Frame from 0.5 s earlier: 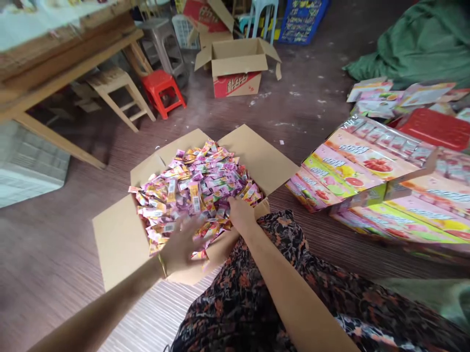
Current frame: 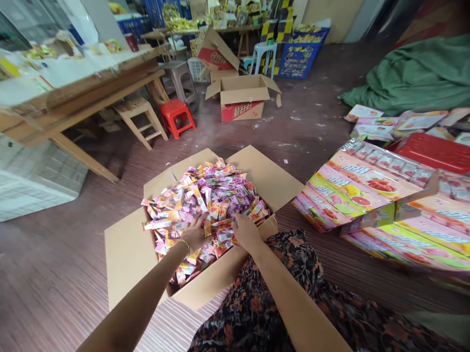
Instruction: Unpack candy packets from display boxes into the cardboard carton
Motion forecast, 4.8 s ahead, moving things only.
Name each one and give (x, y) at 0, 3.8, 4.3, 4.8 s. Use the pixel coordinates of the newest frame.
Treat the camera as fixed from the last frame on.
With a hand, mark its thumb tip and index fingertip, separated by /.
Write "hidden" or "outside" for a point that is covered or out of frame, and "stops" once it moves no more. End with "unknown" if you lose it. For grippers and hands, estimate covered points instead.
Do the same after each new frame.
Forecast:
left hand: (212, 237)/(209, 230) (179, 225)/(174, 218) (222, 279)/(231, 273) (220, 300)/(230, 294)
right hand: (235, 223)/(232, 217) (262, 247)/(258, 239) (276, 289)/(279, 295) (264, 274)/(263, 275)

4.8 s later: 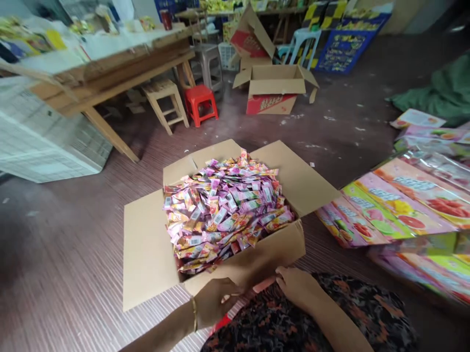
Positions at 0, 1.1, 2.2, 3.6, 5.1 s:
brown cardboard carton: (226, 220) (217, 206) (217, 220) (224, 215) (228, 199)
pile of pink and purple candy packets: (224, 210) (210, 207) (214, 172) stops
left hand: (232, 294)/(243, 289) (261, 181)/(253, 166) (151, 211)/(160, 214) (245, 211)/(246, 195) (245, 192)/(245, 182)
right hand: (280, 275)/(278, 276) (336, 186)/(322, 188) (245, 224)/(249, 210) (301, 225)/(307, 233) (284, 180)/(294, 169)

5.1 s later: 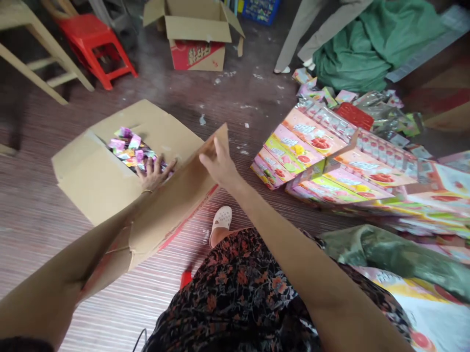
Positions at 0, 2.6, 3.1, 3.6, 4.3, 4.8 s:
brown cardboard carton: (147, 186) (157, 195) (135, 190) (140, 182) (129, 177) (135, 177)
right hand: (196, 150)/(208, 137) (171, 224)/(170, 196) (129, 205)/(125, 187) (135, 203)/(126, 183) (136, 193)/(146, 175) unknown

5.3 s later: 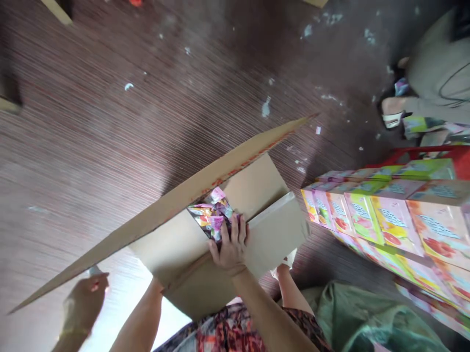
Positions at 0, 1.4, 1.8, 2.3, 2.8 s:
brown cardboard carton: (220, 225) (234, 225) (241, 230) (241, 236) (247, 240)
pile of pink and purple candy packets: (213, 213) hidden (198, 232) (210, 241) (232, 253)
right hand: (212, 239)/(221, 220) outside outside outside outside/(274, 330)

